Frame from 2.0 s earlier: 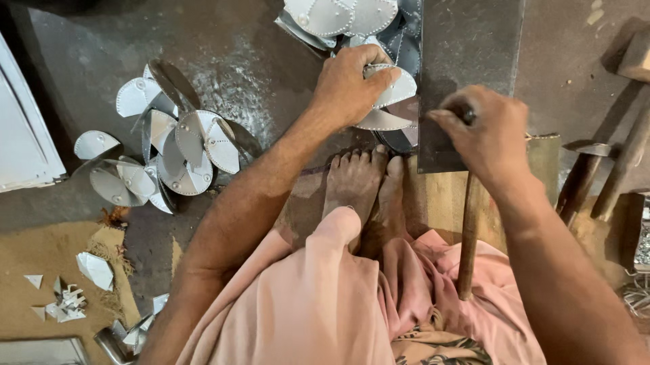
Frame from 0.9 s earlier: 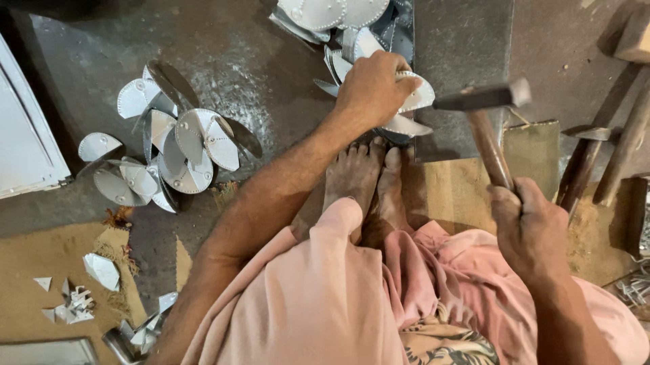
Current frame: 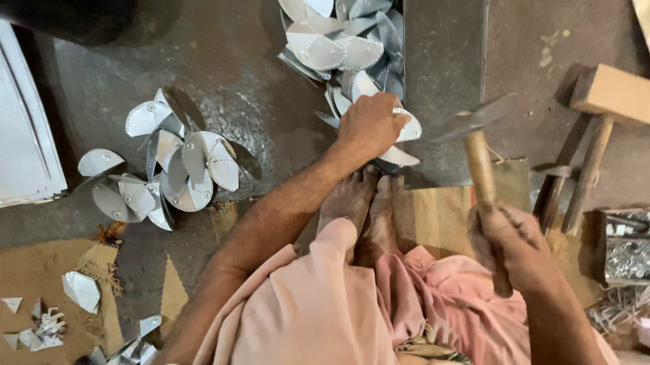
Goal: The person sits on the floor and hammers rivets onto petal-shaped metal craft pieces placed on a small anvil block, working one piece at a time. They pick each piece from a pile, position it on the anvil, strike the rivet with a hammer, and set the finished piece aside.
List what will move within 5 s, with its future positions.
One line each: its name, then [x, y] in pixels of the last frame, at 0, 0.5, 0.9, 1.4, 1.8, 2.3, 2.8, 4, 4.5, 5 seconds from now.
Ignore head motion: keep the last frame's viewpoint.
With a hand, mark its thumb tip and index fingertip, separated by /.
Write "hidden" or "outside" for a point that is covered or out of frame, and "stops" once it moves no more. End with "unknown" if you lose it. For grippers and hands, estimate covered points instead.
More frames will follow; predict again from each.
small steel hammer with light wooden handle: [482, 177] [474, 188] [455, 227] [455, 227] [455, 227] [455, 227] [472, 215] [478, 193] [462, 226] [462, 226]
petal-shaped silver metal piece: [402, 134] [403, 137] [445, 113] [418, 79] [428, 74] [442, 99] [443, 108] [444, 111] [444, 95] [439, 88]
left hand: [409, 118]/[398, 109] [402, 117]/[392, 107] [419, 114]/[429, 88] [400, 100]/[397, 106] [405, 92]/[396, 98] [418, 107]/[411, 100] [420, 116]/[412, 109] [412, 110]/[415, 99] [416, 87]/[430, 65] [426, 87]/[422, 74]
right hand: [486, 203]/[475, 218] [472, 222]/[479, 226] [489, 252]/[493, 235] [505, 169]/[502, 167] [432, 131]/[441, 123] [526, 173]/[518, 178] [472, 254]/[479, 261] [474, 228]/[477, 238] [512, 244]/[514, 233] [499, 155]/[493, 157]

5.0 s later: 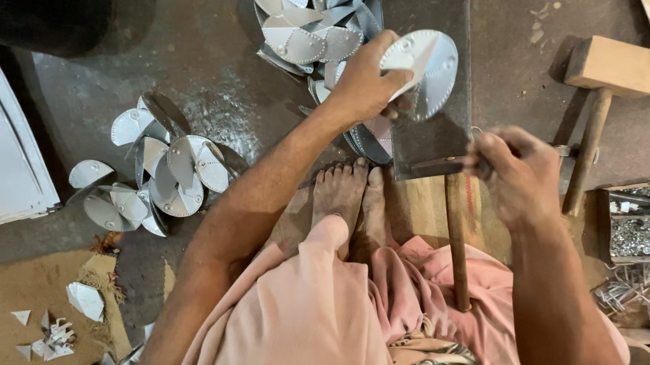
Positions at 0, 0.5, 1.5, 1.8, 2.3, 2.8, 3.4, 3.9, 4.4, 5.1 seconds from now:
small steel hammer with light wooden handle: [454, 213] [454, 213] [492, 162] [465, 156] [471, 154] [465, 170] [575, 214] [449, 213] stops
petal-shaped silver metal piece: [421, 71] [402, 81] [414, 106] [413, 110] [413, 110] [419, 107] [414, 108] [216, 79] [199, 98] [176, 122]
petal-shaped silver metal piece: outside outside outside outside outside outside outside outside outside [405, 86]
left hand: [407, 70]/[402, 57] [396, 74]/[388, 53] [408, 94]/[405, 83] [410, 94]/[408, 86] [408, 94]/[405, 87] [408, 100]/[408, 91] [406, 98]/[405, 88] [197, 74]/[185, 68] outside [380, 79]/[377, 60]
right hand: [488, 138]/[482, 140] [447, 107]/[452, 106] [489, 198]/[498, 196] [472, 193]/[484, 184] [476, 189]/[489, 181] [465, 210]/[461, 213] [497, 195]/[496, 204] [456, 201]/[440, 210] [463, 192]/[457, 187] [474, 184]/[470, 184]

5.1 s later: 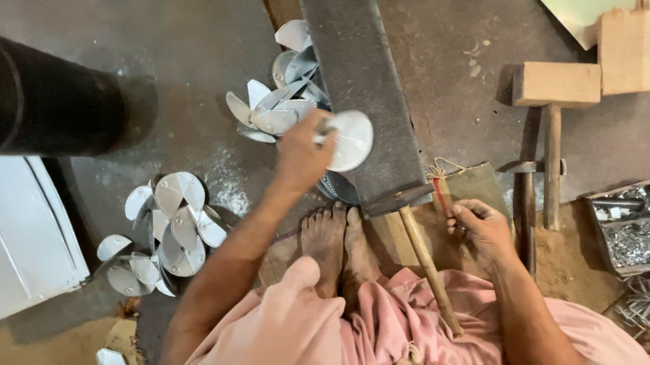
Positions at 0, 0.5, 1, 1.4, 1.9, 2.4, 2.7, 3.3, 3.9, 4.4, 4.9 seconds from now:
small steel hammer with light wooden handle: [419, 243] [419, 243] [423, 238] [433, 211] [416, 200] [429, 220] [434, 228] [422, 232] [422, 232] [422, 232] [449, 220]
petal-shaped silver metal piece: [345, 140] [328, 138] [358, 153] [365, 158] [365, 161] [364, 160] [348, 146] [333, 107] [335, 110] [377, 124] [378, 133]
left hand: [334, 134]/[329, 119] [331, 133]/[320, 113] [363, 144]/[353, 128] [363, 146]/[361, 135] [363, 148]/[366, 136] [361, 148]/[364, 139] [347, 132]/[341, 112] [342, 131]/[348, 131] [338, 129]/[340, 133] [366, 133]/[358, 129] [364, 140]/[356, 135]
right hand: [458, 208]/[454, 208] [384, 159]/[389, 153] [423, 271]/[448, 266] [456, 250]/[460, 255] [444, 233]/[455, 227] [448, 232]/[458, 229] [463, 260]/[460, 283] [473, 203]/[469, 207] [393, 152]/[397, 146] [460, 165]/[466, 173] [464, 255]/[471, 255]

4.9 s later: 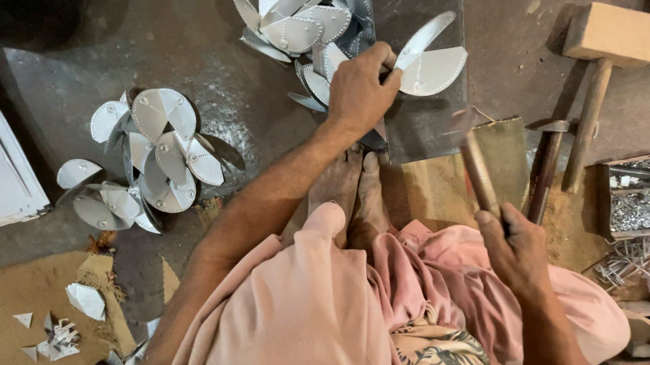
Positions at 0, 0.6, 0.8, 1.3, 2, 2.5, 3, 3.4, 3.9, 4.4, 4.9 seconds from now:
small steel hammer with light wooden handle: [479, 174] [470, 139] [466, 133] [520, 161] [600, 152] [638, 229] [446, 187] [446, 187] [446, 187] [446, 187] [476, 152]
petal-shaped silver metal piece: [431, 61] [433, 67] [432, 65] [434, 65] [423, 71] [423, 71] [426, 73] [368, 86] [361, 89] [378, 103] [382, 107]
left hand: [401, 71]/[392, 65] [403, 79]/[395, 70] [401, 78]/[395, 71] [402, 75]/[396, 69] [396, 74]/[390, 67] [396, 72]/[389, 66] [414, 61]/[412, 30] [377, 66]/[369, 72] [372, 70]/[361, 69] [387, 87]/[373, 86] [390, 91]/[371, 94]
right hand: [484, 213]/[487, 213] [476, 184]/[490, 181] [472, 182]/[481, 188] [470, 171]/[484, 174] [553, 138]/[546, 144] [524, 200]/[523, 199] [473, 211]/[473, 205] [501, 204]/[491, 193] [403, 106]/[403, 95] [447, 200]/[465, 186] [474, 197]/[466, 195]

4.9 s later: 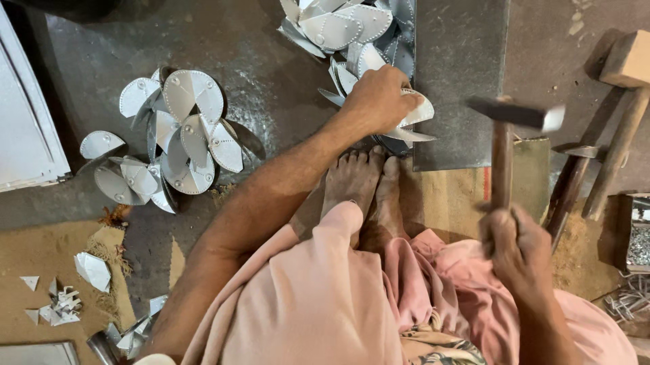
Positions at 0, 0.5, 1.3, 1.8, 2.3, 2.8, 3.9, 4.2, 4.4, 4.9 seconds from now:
small steel hammer with light wooden handle: [502, 170] [477, 159] [484, 179] [463, 201] [463, 201] [463, 201] [499, 171] [480, 154] [498, 171] [552, 154]
petal-shaped silver metal piece: [412, 115] [414, 112] [331, 117] [218, 85] stops
petal-shaped silver metal piece: [299, 7] [299, 7] [299, 7] [299, 7] outside [392, 94] [411, 114] stops
left hand: [420, 100]/[398, 100] [420, 98]/[406, 97] [322, 107]/[317, 100] [289, 1]/outside outside [405, 77]/[389, 71] [418, 100]/[403, 95] stops
right hand: [493, 214]/[484, 212] [488, 206]/[491, 206] [478, 222]/[475, 235] [478, 199]/[474, 190] [491, 192]/[488, 190] [436, 117]/[440, 108] [496, 204]/[508, 201] [486, 194]/[499, 189] [491, 193]/[506, 183] [543, 194]/[536, 197]

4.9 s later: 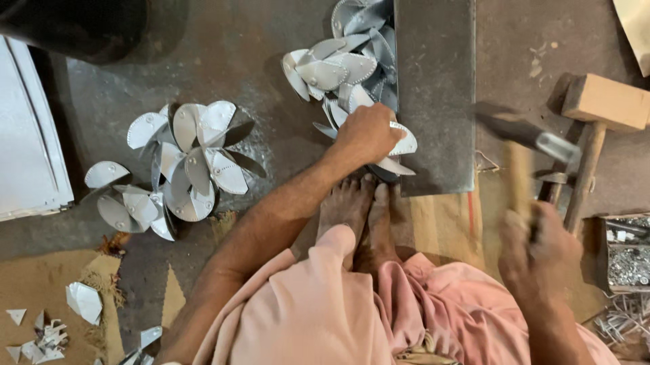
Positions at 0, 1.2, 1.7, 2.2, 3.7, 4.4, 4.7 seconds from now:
small steel hammer with light wooden handle: [520, 182] [453, 226] [453, 226] [468, 216] [464, 175] [500, 182] [506, 170]
petal-shaped silver metal piece: [397, 147] [405, 73] [437, 100] [437, 111] [443, 112] outside outside
left hand: [401, 133]/[387, 129] [388, 98]/[388, 99] [413, 107]/[404, 103] [413, 119]/[404, 113] [410, 121]/[406, 117] outside outside
right hand: [517, 219]/[512, 221] [467, 156]/[471, 157] [486, 143]/[494, 149] [477, 256]/[485, 261] [470, 218]/[489, 213] [516, 210]/[535, 210] [520, 184]/[516, 177]

